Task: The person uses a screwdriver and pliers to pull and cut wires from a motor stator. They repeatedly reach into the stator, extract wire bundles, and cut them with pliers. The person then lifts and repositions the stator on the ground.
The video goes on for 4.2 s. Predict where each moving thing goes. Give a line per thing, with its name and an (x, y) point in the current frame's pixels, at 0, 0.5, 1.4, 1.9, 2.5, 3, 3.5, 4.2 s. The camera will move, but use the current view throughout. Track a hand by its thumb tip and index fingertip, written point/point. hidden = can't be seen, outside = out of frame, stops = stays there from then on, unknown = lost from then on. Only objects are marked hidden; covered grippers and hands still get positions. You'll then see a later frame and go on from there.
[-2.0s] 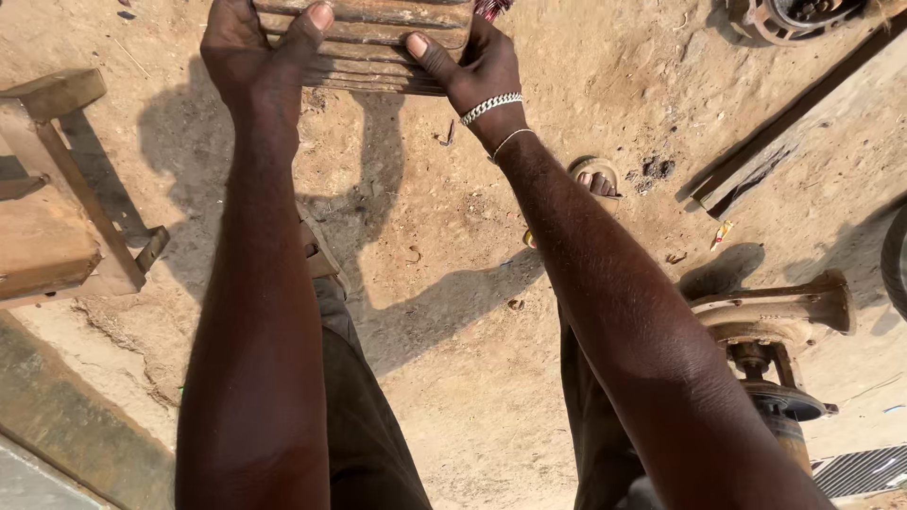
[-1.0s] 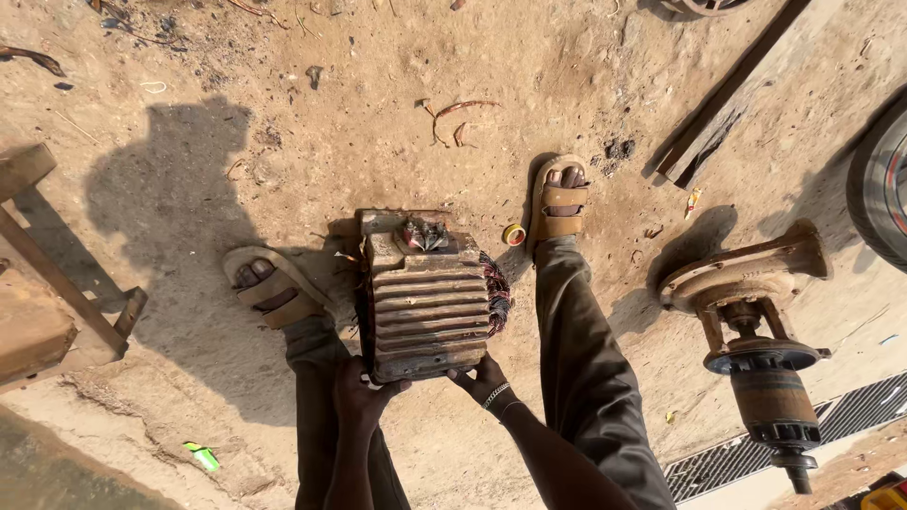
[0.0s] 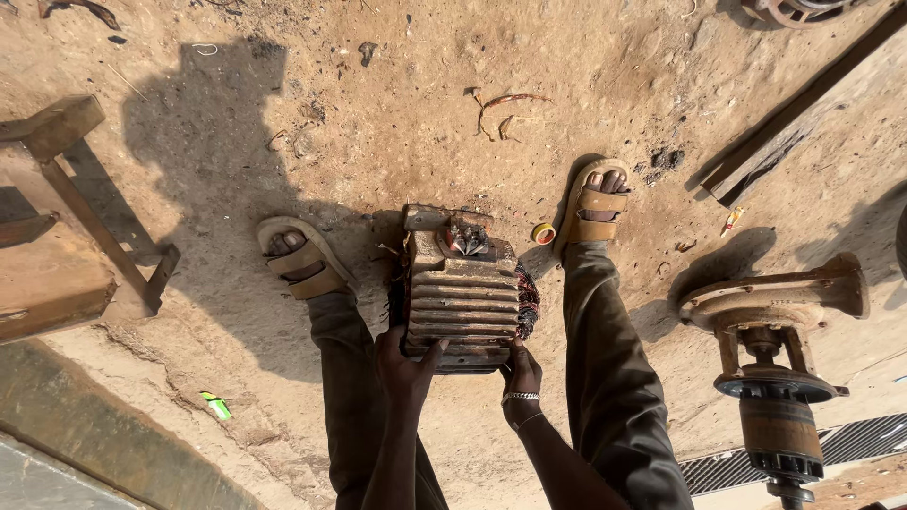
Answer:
ribbed motor stator: (462, 295) (441, 292) (364, 339) (255, 364) (261, 352) (305, 343) (330, 325) (276, 339)
rusty metal stand: (54, 234) (54, 234) (54, 234) (91, 184) (30, 204) outside outside outside
left hand: (445, 342)/(409, 324) (441, 340)/(408, 327) (323, 332)/(297, 322) outside outside outside outside outside
right hand: (520, 339)/(506, 337) (525, 330)/(511, 325) (427, 352)/(472, 296) (399, 320)/(428, 257) (388, 339)/(421, 284) (405, 333)/(417, 297) (406, 342)/(415, 310) (408, 344)/(429, 329)

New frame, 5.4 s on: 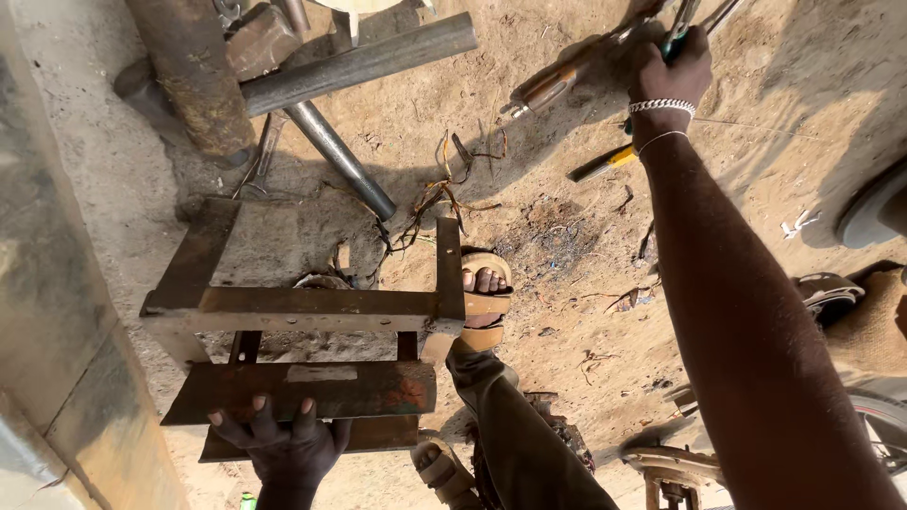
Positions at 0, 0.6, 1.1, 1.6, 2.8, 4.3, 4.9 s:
metal-handled sledgehammer: (305, 82) (305, 82) (305, 82) (305, 82) (305, 82) (555, 375) (543, 427)
teal-handled pliers: (680, 25) (427, 47) outside stops
rusty brown chisel: (560, 79) (395, 96) (228, 33) (228, 33) (228, 33) hidden hidden
long yellow-handled screwdriver: (720, 14) (720, 14) (686, 49) (698, 55) outside (597, 435) (499, 423)
yellow utility knife: (607, 162) (607, 162) (607, 162) (621, 127) (138, 36) hidden hidden
left hand: (353, 407)/(309, 399) (358, 406)/(314, 398) (355, 404)/(305, 401) (359, 403)/(309, 397) (359, 392)/(318, 384) (352, 326)/(332, 289) (295, 299)/(267, 277)
right hand: (638, 39)/(663, 32) outside (692, 42)/(743, 0) (602, 131)/(604, 147) (302, 30)/(315, 37) (543, 464)/(544, 436) (469, 408)/(474, 393)

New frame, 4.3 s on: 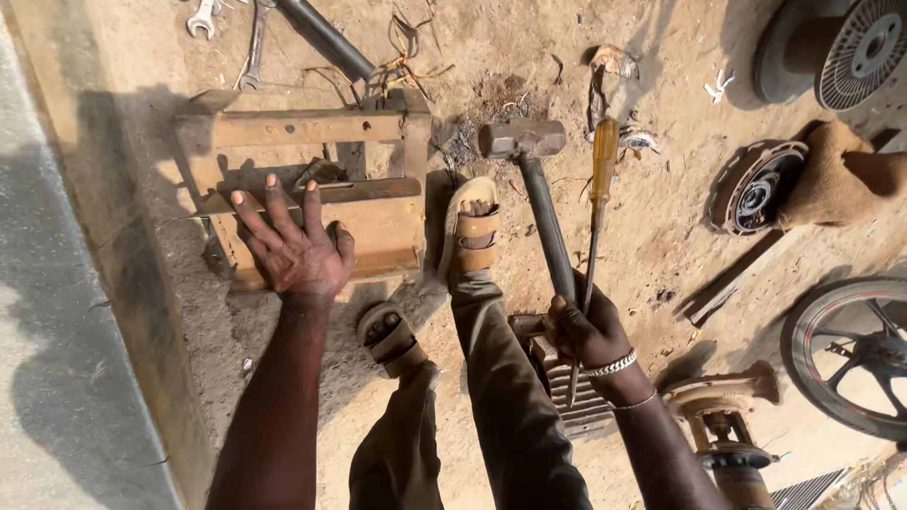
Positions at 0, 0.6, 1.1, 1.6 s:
metal-handled sledgehammer: (541, 205) (573, 318) stops
long yellow-handled screwdriver: (595, 234) (528, 328) stops
left hand: (342, 228)/(309, 180) (290, 233)/(252, 195) unknown
right hand: (559, 294)/(555, 276) (501, 342)/(504, 332) outside outside

